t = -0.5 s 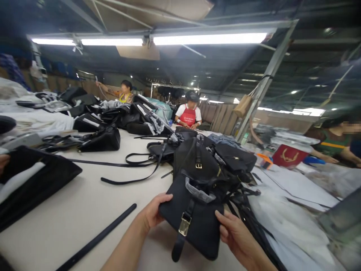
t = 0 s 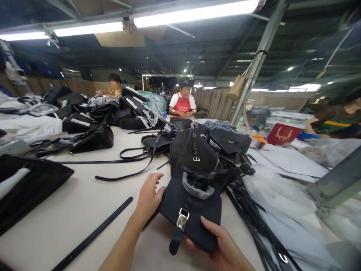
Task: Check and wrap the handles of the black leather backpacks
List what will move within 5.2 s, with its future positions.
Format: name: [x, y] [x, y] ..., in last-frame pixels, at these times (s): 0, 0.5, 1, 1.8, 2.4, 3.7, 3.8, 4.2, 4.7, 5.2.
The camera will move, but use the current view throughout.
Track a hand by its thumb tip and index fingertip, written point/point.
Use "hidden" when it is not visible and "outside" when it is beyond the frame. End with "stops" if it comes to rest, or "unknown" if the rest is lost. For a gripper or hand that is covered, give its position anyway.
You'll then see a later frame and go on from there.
black leather backpack with wrapped handle: [195, 184] [190, 190] [189, 194] [193, 192] stops
left hand: [166, 190]/[167, 182] [170, 255]/[171, 245] [182, 254]/[167, 244] [177, 242]/[172, 242] [184, 249]/[176, 239] [174, 237]/[175, 246] [176, 241]/[175, 247] [171, 232]/[169, 241] [177, 240]/[173, 251] [102, 238]/[88, 259]
right hand: [196, 216]/[190, 218] [193, 224]/[183, 225] [190, 231]/[181, 228] [191, 231]/[181, 228] [193, 224]/[182, 225] [192, 223]/[184, 226] [192, 223]/[184, 226] [192, 224]/[184, 226] [191, 224]/[183, 227] [195, 219]/[186, 223]

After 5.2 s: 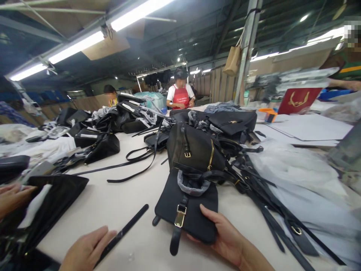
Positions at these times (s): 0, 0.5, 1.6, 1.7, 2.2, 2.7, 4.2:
black leather backpack with wrapped handle: [192, 179] [189, 153] [209, 163] [216, 171] [204, 182] [207, 183] [222, 199]
left hand: [115, 230]/[107, 248] [156, 239]/[166, 214] [191, 130]/[192, 134] [197, 131]/[197, 135] [167, 146]/[177, 146] [193, 196]/[197, 178] [164, 190]/[171, 188]
right hand: [198, 204]/[189, 209] [195, 172]/[191, 164] [204, 173]/[196, 171] [198, 184]/[193, 186] [219, 173]/[213, 175] [217, 174]/[224, 174] [217, 179]/[210, 185]

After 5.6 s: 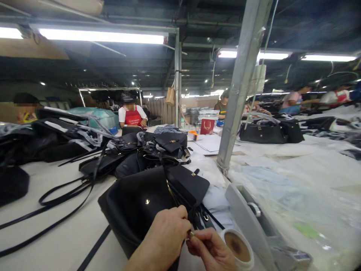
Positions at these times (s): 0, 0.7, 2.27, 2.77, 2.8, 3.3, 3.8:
black leather backpack with wrapped handle: [153, 207] [155, 209] [154, 209] [140, 205] [139, 205] [124, 201] [119, 217]
left hand: [186, 232]/[187, 242] [189, 227]/[185, 240] [181, 236]/[181, 246] unknown
right hand: [192, 237]/[192, 243] [202, 237]/[200, 238] unknown

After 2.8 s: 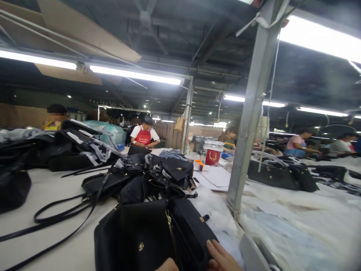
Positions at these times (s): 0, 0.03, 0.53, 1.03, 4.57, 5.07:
black leather backpack with wrapped handle: [151, 240] [150, 240] [136, 231] [131, 251] hidden outside

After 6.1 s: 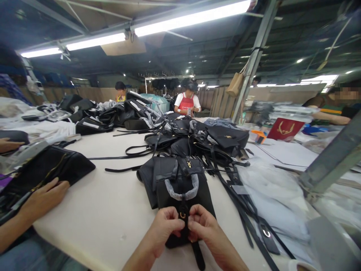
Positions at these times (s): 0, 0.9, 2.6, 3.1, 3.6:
left hand: [183, 225]/[176, 224] [187, 216]/[180, 220] [184, 218]/[190, 227] [202, 234]/[196, 213] [185, 209]/[185, 218]
right hand: [185, 221]/[190, 219] [185, 220]/[189, 204] unknown

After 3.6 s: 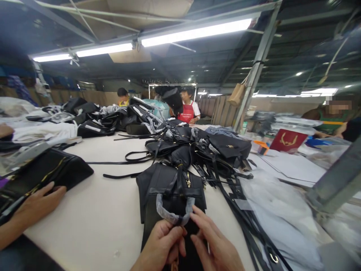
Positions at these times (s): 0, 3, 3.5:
translucent protective wrapping sheet: hidden [193, 251] [180, 242]
left hand: [185, 225]/[185, 236] [181, 237]/[184, 250] [173, 250]/[177, 263]

